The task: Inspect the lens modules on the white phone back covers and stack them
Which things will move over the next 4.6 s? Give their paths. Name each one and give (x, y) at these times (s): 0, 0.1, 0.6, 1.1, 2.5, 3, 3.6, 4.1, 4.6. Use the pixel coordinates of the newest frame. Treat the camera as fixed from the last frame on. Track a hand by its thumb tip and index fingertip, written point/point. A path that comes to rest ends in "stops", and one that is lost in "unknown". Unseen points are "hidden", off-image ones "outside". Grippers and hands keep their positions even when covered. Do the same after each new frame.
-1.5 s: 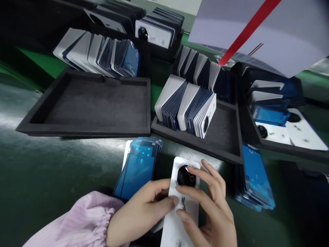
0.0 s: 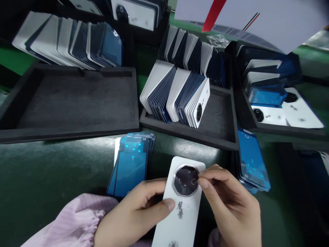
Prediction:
white phone back cover: (179, 206) (179, 206) (178, 199) (179, 180) stops
stack of white phone back covers with blue inner sides: (130, 165) (130, 165) (130, 165) (130, 165) (134, 180) (109, 187) (126, 183) (111, 177) (108, 195)
white phone back cover: hidden hidden hidden hidden hidden (134, 196) (151, 183) (122, 188) (148, 187)
left hand: (187, 202)/(199, 199) (187, 204)/(201, 204) (172, 186)/(185, 178) (121, 155)/(111, 175) (133, 166)/(136, 149) (114, 168)/(126, 161) (124, 169)/(121, 146) (108, 173)/(104, 151) (108, 165)/(106, 141)
right hand: (199, 176)/(200, 184) (197, 176)/(199, 184) (190, 177)/(191, 187) (163, 174)/(170, 176) (147, 171)/(149, 175) (124, 203)/(126, 170) (149, 178)/(153, 177) (134, 176)/(135, 172) (157, 170)/(158, 179)

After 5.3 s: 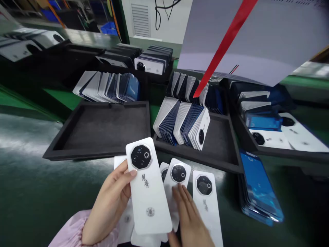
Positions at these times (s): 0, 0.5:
white phone back cover: (147, 185) (155, 200)
left hand: (140, 166)/(143, 159) (151, 174)/(154, 165)
right hand: (171, 214)/(172, 185) (141, 220)/(139, 191)

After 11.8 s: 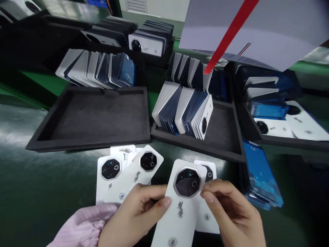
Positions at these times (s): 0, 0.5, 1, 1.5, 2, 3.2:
white phone back cover: (180, 208) (179, 208) (177, 209) (176, 209) (176, 209) (210, 200)
white phone back cover: (138, 175) (138, 175) (138, 175) (138, 175) (138, 175) (133, 185)
left hand: (176, 197)/(182, 218) (175, 197)/(183, 216) (172, 198)/(179, 213) (171, 197)/(182, 208) (171, 201)/(178, 219) (137, 167)/(133, 167)
right hand: (201, 190)/(202, 196) (199, 189)/(200, 194) (199, 188)/(199, 193) (200, 186)/(201, 195) (196, 187)/(196, 194) (171, 189)/(171, 176)

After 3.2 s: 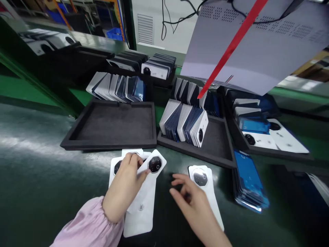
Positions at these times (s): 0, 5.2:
white phone back cover: (143, 180) (176, 186)
left hand: (145, 167)/(142, 167) (168, 190)/(179, 177)

